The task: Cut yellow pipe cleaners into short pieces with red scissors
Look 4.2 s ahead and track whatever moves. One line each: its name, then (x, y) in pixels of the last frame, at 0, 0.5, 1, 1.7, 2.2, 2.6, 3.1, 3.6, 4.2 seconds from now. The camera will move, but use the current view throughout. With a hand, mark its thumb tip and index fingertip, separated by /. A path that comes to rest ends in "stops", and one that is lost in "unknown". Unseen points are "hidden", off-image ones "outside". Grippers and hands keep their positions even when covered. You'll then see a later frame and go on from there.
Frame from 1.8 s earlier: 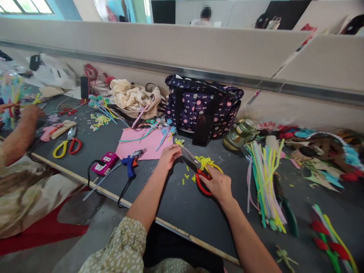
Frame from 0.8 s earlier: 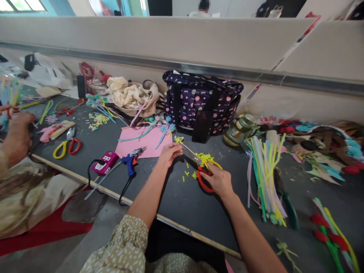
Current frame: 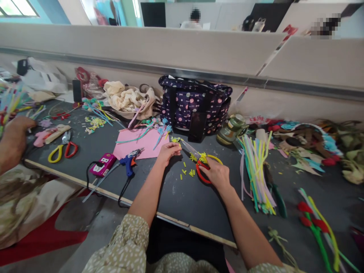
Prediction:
scissors with red and yellow handles: (199, 161) (203, 159) (203, 159) (198, 158) (204, 158) (203, 158) (207, 155) stops
short yellow pipe cleaner piece: (180, 144) (187, 154) (179, 144) (174, 140) (174, 141) (176, 141) hidden hidden hidden
left hand: (181, 148)/(179, 146) (187, 155)/(187, 153) (180, 150)/(181, 148) (172, 148)/(179, 139) (173, 145)/(175, 145) (172, 145)/(174, 144) (185, 164)/(186, 164) stops

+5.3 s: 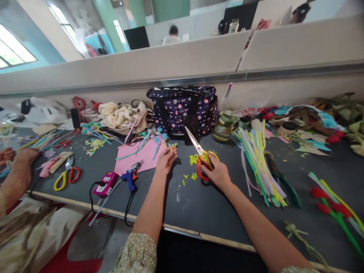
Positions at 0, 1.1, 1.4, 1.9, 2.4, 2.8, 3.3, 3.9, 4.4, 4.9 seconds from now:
scissors with red and yellow handles: (201, 154) (200, 156) (200, 156) (194, 157) (195, 159) (191, 164) stops
short yellow pipe cleaner piece: (172, 149) (181, 151) (193, 159) (191, 159) (171, 147) (167, 147) (169, 147) stops
left hand: (174, 150)/(174, 148) (179, 152)/(181, 153) (192, 161)/(192, 162) (191, 160)/(191, 161) (172, 149)/(172, 148) stops

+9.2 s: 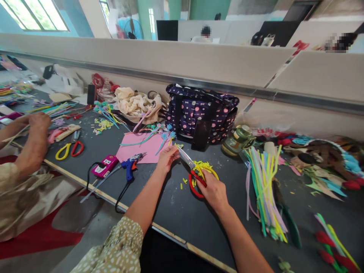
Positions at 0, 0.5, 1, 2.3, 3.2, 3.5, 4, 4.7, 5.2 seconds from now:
short yellow pipe cleaner piece: (177, 147) (177, 148) (177, 147) (177, 148) (178, 148) (179, 147) (184, 151) (177, 148) (176, 148)
left hand: (177, 147)/(176, 147) (178, 149)/(177, 148) (178, 149)/(176, 147) (179, 150)/(178, 147) (178, 150)/(176, 147) (180, 150)/(178, 147) (184, 154)/(186, 149) (177, 150)/(175, 147) (176, 149)/(175, 147)

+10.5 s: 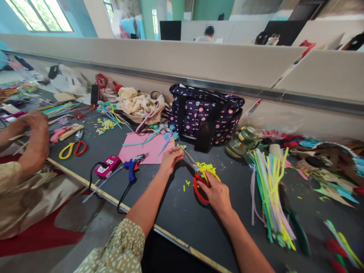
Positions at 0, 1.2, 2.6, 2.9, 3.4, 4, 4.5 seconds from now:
scissors with red and yellow handles: (198, 172) (199, 173) (199, 173) (199, 172) (202, 171) (203, 170) (206, 168)
left hand: (182, 152)/(180, 149) (182, 151)/(180, 148) (182, 152)/(180, 149) (182, 152)/(180, 149) (185, 155)/(184, 148) (181, 158)/(182, 148) (191, 160)/(190, 152)
right hand: (200, 182)/(203, 172) (200, 182)/(205, 171) (200, 182)/(203, 172) (201, 181)/(203, 171) (203, 180)/(208, 171) (205, 178)/(210, 169) (207, 176)/(212, 169)

